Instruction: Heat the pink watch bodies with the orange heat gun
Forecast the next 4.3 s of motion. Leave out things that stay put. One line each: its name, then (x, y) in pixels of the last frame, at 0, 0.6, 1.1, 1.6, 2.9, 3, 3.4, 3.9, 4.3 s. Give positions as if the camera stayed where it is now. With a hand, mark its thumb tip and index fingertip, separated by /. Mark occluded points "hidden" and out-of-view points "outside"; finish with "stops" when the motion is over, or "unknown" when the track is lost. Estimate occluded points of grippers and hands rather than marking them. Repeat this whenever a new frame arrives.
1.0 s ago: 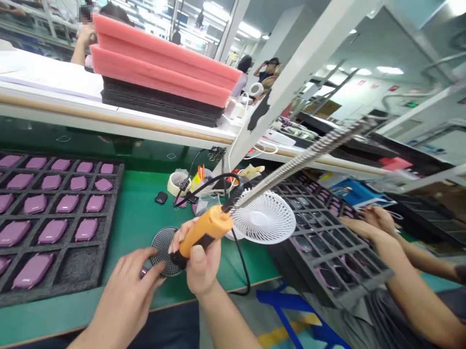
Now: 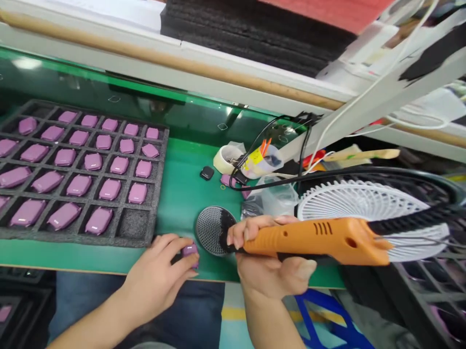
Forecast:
orange heat gun (driver-style tool): (309, 239) (298, 240) (301, 256) (277, 247) (283, 243) (283, 243) (285, 249) (310, 245) (300, 241)
pink watch body: (190, 253) (189, 252) (193, 256) (194, 256) (144, 230) (143, 228) (141, 223) (137, 224) (137, 224)
pink watch body: (99, 220) (99, 220) (99, 220) (99, 220) (99, 220) (99, 220) (99, 220) (103, 217) (132, 230)
left hand: (189, 263)/(197, 257) (192, 266)/(199, 258) (198, 272)/(198, 261) (199, 273)/(198, 261) (145, 248)/(156, 234) (121, 232)/(135, 211) (127, 225)/(138, 210) (108, 217)/(105, 193) (188, 265)/(195, 254)
right hand: (312, 259)/(276, 219) (296, 261)/(265, 221) (321, 299)/(265, 232) (294, 289)/(247, 230) unknown

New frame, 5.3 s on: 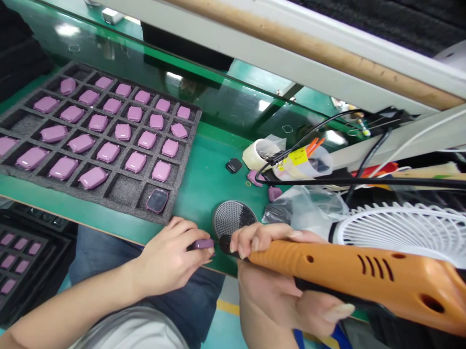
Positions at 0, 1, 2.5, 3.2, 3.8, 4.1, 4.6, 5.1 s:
orange heat gun (driver-style tool): (349, 271) (320, 273) (377, 292) (335, 282) (332, 271) (368, 269) (360, 270) (350, 285)
left hand: (209, 256)/(212, 253) (210, 255)/(212, 251) (209, 263)/(212, 255) (211, 265)/(212, 253) (212, 266)/(211, 255) (204, 260)/(212, 252) (202, 253)/(210, 251) (208, 259)/(214, 251)
right hand: (363, 314)/(294, 237) (337, 313)/(275, 238) outside/(325, 248) (375, 330)/(286, 243) (357, 322)/(280, 241) (398, 312)/(311, 238) (389, 311)/(301, 238) (366, 322)/(297, 244)

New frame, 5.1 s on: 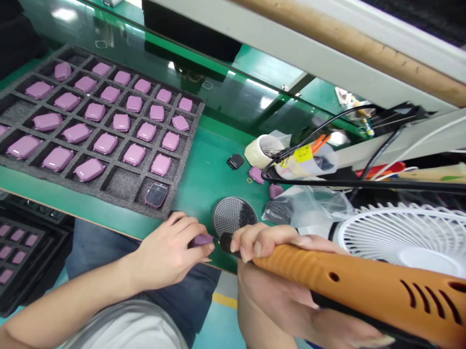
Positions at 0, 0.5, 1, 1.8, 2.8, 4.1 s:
orange heat gun (driver-style tool): (360, 288) (340, 277) (329, 276) (373, 272) (380, 294) (341, 285)
left hand: (206, 254)/(213, 247) (207, 253)/(212, 249) (208, 251)/(210, 249) (203, 257)/(213, 247) (210, 265)/(214, 251) (212, 264)/(213, 252)
right hand: (378, 328)/(303, 244) (357, 314)/(284, 238) (344, 313)/(268, 235) (418, 333)/(310, 238) outside/(325, 251) (380, 336)/(285, 241)

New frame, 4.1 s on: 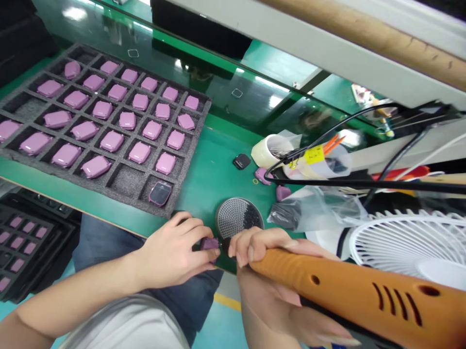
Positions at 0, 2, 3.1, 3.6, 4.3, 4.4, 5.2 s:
orange heat gun (driver-style tool): (353, 295) (349, 266) (377, 264) (406, 300) (358, 287) (353, 286) (336, 276)
pink watch body: (209, 243) (130, 181) stops
pink watch body: (96, 166) (100, 167) (205, 240) stops
left hand: (215, 265)/(217, 253) (103, 167)/(103, 150) (202, 249)/(209, 240) (208, 256)/(214, 248) stops
right hand: outside/(293, 246) (365, 303)/(338, 239) (347, 273)/(323, 228) outside/(350, 252) (361, 340)/(304, 245) (343, 333)/(296, 244) (395, 347)/(286, 237)

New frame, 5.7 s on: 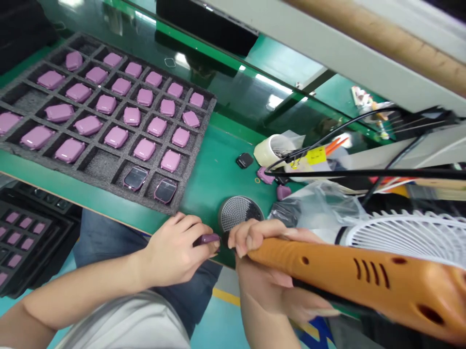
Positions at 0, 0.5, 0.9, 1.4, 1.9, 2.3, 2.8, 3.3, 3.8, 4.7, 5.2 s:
orange heat gun (driver-style tool): (346, 274) (390, 265) (381, 262) (402, 295) (369, 281) (360, 278) (351, 281) (343, 271) (342, 264) (377, 248) (390, 259)
right hand: (370, 325)/(294, 237) (383, 290)/(329, 230) (377, 289)/(323, 229) outside/(349, 247) (416, 341)/(308, 239) (401, 331)/(302, 238) (366, 318)/(291, 237) (404, 338)/(291, 232) (348, 301)/(275, 229) (360, 259)/(373, 221) (370, 271)/(315, 214)

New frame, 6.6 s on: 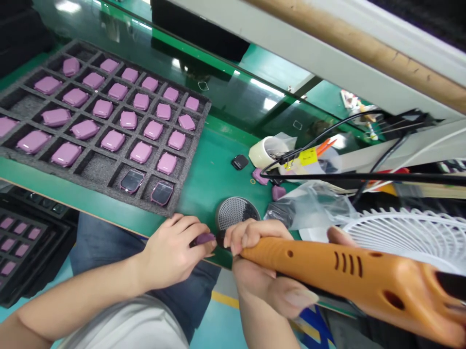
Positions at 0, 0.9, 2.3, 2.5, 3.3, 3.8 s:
orange heat gun (driver-style tool): (331, 269) (263, 258) hidden (207, 211) (256, 251) (405, 263)
white desk fan: (409, 252) (409, 252) (425, 252) (425, 254) outside outside
left hand: (207, 247)/(213, 243) (215, 261)/(230, 245) unknown
right hand: (310, 308)/(248, 241) outside/(339, 278) (439, 256)/outside (441, 257)/outside (257, 336)/(281, 273) (366, 263)/(362, 241)

